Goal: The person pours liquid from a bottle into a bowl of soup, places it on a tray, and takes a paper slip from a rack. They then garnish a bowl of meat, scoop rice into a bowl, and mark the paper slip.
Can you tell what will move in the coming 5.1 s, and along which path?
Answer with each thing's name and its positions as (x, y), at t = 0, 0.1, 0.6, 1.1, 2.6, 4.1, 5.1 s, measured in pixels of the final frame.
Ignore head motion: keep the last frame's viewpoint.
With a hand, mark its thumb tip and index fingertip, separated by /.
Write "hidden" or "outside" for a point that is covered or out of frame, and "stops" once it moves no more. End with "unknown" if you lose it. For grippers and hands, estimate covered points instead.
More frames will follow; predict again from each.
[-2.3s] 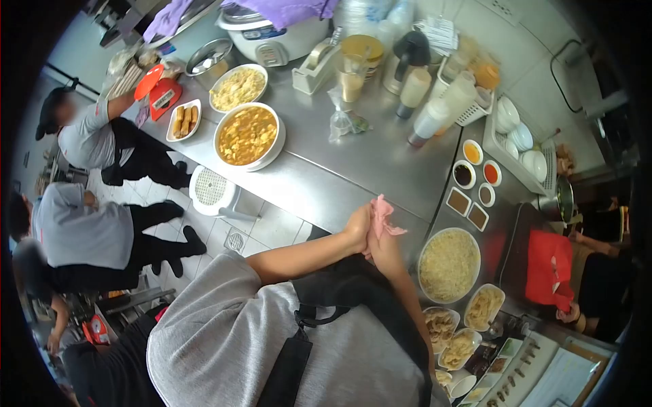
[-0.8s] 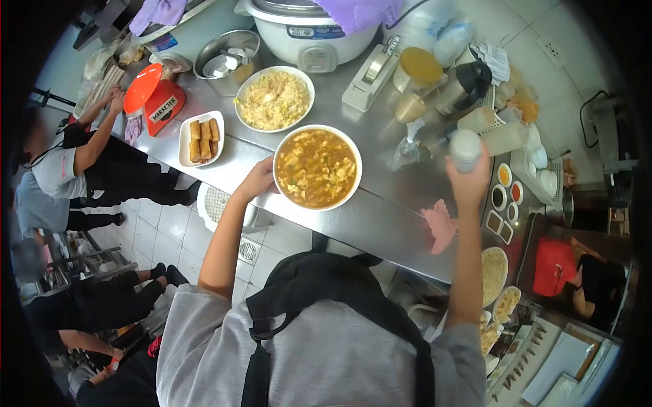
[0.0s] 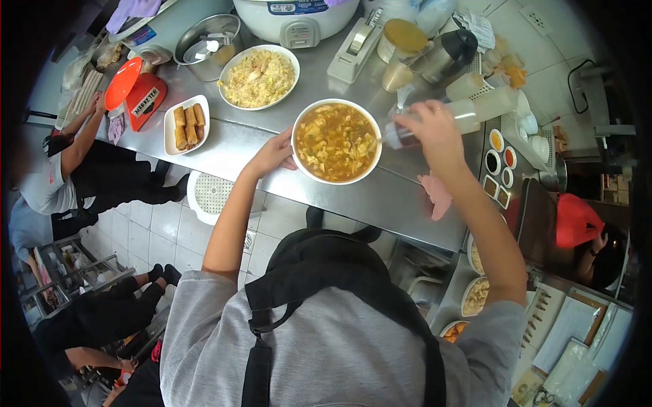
white bowl of soup: (336, 141) (336, 142) (336, 142) (336, 144) (336, 144) (340, 153) (537, 234)
pink cloth: (436, 195) (436, 195) (436, 195) (436, 195) (341, 98) (434, 187) (434, 187)
squeeze bottle with dark reddish liquid: (432, 124) (428, 123) (471, 122) stops
left hand: (297, 147)/(298, 125) (298, 146)/(299, 126) (301, 146)/(301, 127) (302, 145)/(303, 129) (298, 128)/(303, 123) (306, 119)/(313, 112) (546, 200)/(537, 187)
right hand: (417, 131)/(400, 117) (419, 129)/(399, 112) (458, 120)/(478, 116) (364, 183)/(395, 140) (342, 87)/(337, 93) (390, 161)/(381, 148) (548, 251)/(545, 241)

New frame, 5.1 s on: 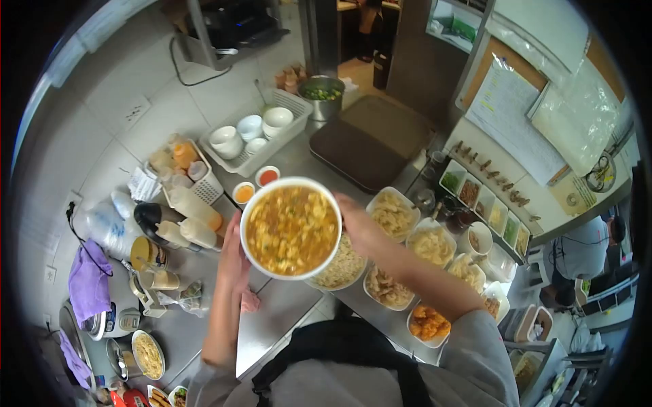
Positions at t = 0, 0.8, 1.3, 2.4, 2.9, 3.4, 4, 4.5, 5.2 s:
white bowl of soup: (291, 229) (376, 128) (377, 134) stops
white paper order slip: hidden hidden hidden hidden outside outside (251, 299) (269, 308) (267, 307)
left hand: (236, 225)/(240, 213) (348, 111)/(348, 109) (347, 114)/(346, 119) (279, 146)/(284, 141) outside outside (255, 310)/(241, 296) (266, 323)/(253, 305) (272, 325)/(255, 303)
right hand: (336, 198)/(323, 197) (406, 122)/(398, 123) (409, 132)/(405, 132) (406, 149)/(404, 152) (411, 174)/(415, 167) (411, 186)/(407, 178) (262, 298)/(253, 277) (281, 308)/(275, 296) (273, 310)/(273, 307)

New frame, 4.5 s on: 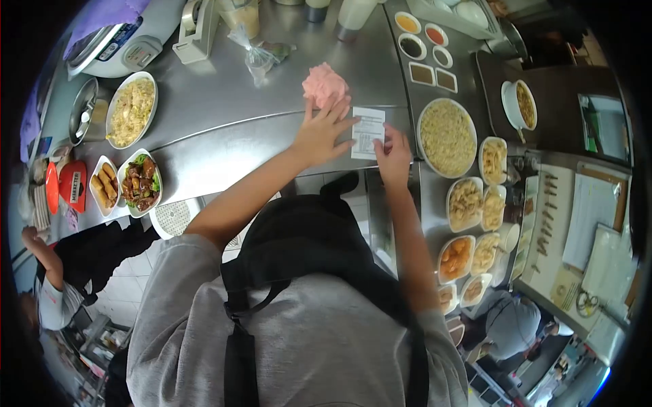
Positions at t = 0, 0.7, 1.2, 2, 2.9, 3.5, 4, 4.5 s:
white paper order slip: (368, 133) (366, 131) (367, 132) (476, 166) hidden hidden hidden hidden
left hand: (351, 145)/(357, 117) (353, 152)/(358, 117) (353, 149)/(356, 117) (453, 174)/(463, 169) unknown
right hand: (378, 143)/(385, 128) (368, 138)/(371, 135) (386, 137)/(392, 133) (443, 171)/(454, 157) (474, 197)/(470, 179) (482, 198)/(476, 183) (459, 198)/(456, 186) (455, 200)/(445, 192)

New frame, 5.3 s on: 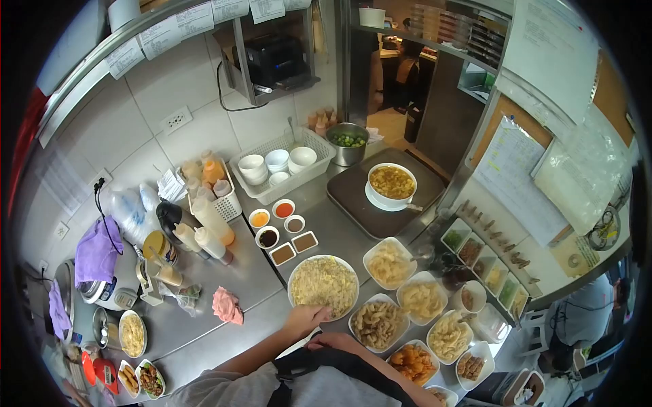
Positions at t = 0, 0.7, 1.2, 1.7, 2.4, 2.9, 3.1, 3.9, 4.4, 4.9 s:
left hand: (331, 313)/(327, 315) (332, 322)/(331, 325) (300, 211)/(312, 199) (251, 38)/(265, 8) (368, 315)/(373, 320) (363, 352)/(374, 358) (362, 358)/(371, 362) (357, 345)/(365, 345) (358, 346)/(366, 346) (359, 351)/(366, 352)

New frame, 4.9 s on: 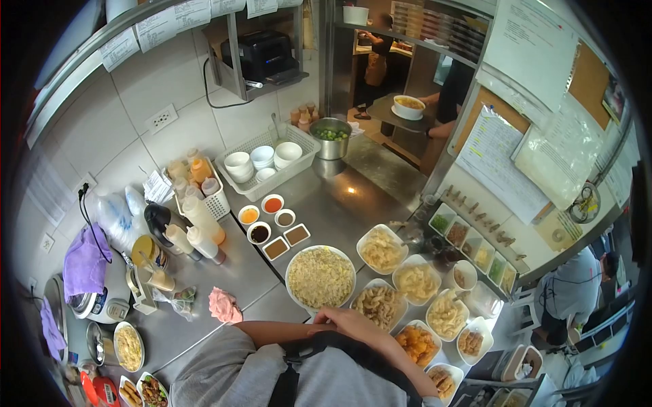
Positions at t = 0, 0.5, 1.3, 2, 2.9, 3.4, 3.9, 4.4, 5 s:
square white bowl of meat and broccoli: (153, 391) (153, 391) (153, 391) (153, 391) (154, 392) (169, 380) (227, 344) (229, 316) (229, 316)
metal tongs: hidden hidden hidden hidden (106, 330) (124, 338) (239, 339) (251, 315) (232, 338)
left hand: (365, 335)/(371, 336) (368, 341)/(373, 341) (374, 351)/(376, 342) (218, 380)/(221, 377) outside/(154, 401) (169, 400)/(165, 388) (212, 362)/(214, 350) (214, 337)/(214, 326) (186, 362)/(181, 352)
right hand: (318, 329)/(318, 323) (309, 330)/(306, 332) (278, 358)/(281, 358) (236, 351)/(245, 350) (100, 339)/(102, 335) (116, 346)/(117, 343) (259, 356)/(268, 338) (265, 325)/(260, 312) (241, 343)/(238, 331)

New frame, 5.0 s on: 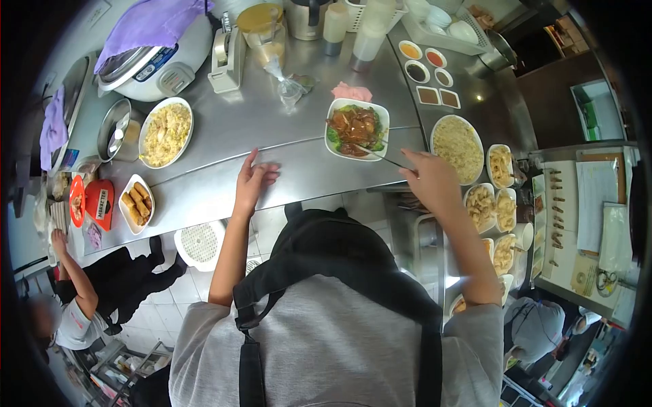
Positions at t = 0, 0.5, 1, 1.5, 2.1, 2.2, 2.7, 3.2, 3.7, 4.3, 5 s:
pink cloth: (351, 93) (351, 93) (351, 93) (351, 93) (351, 93) (351, 93) (351, 93) (351, 93) (351, 93) (360, 76) (343, 91)
squeeze bottle with dark reddish liquid: (367, 46) (367, 46) (367, 46) (367, 46) (367, 46) (367, 46) (401, 56) (433, 107) (385, 48) (376, 45) (376, 45)
metal tongs: (387, 157) (360, 129) (390, 140) (257, 127) (115, 125) stops
left hand: (264, 165)/(257, 150) (261, 160)/(255, 142) (272, 155)/(268, 134) (256, 147)/(277, 138) (92, 130)/(107, 132) (95, 133)/(107, 137) (197, 124)/(200, 116) (256, 96)/(262, 87) (266, 110)/(271, 102) (309, 126)/(310, 121) (326, 116)/(326, 114)
right hand: (404, 169)/(404, 152) (375, 143)/(379, 138) (401, 166)/(409, 153) (261, 166)/(264, 125) (360, 55)/(384, 40) (369, 50)/(399, 40) (402, 68)/(407, 35) (432, 113)/(413, 92) (376, 55)/(385, 37) (365, 70)/(369, 67) (347, 100)/(346, 97)

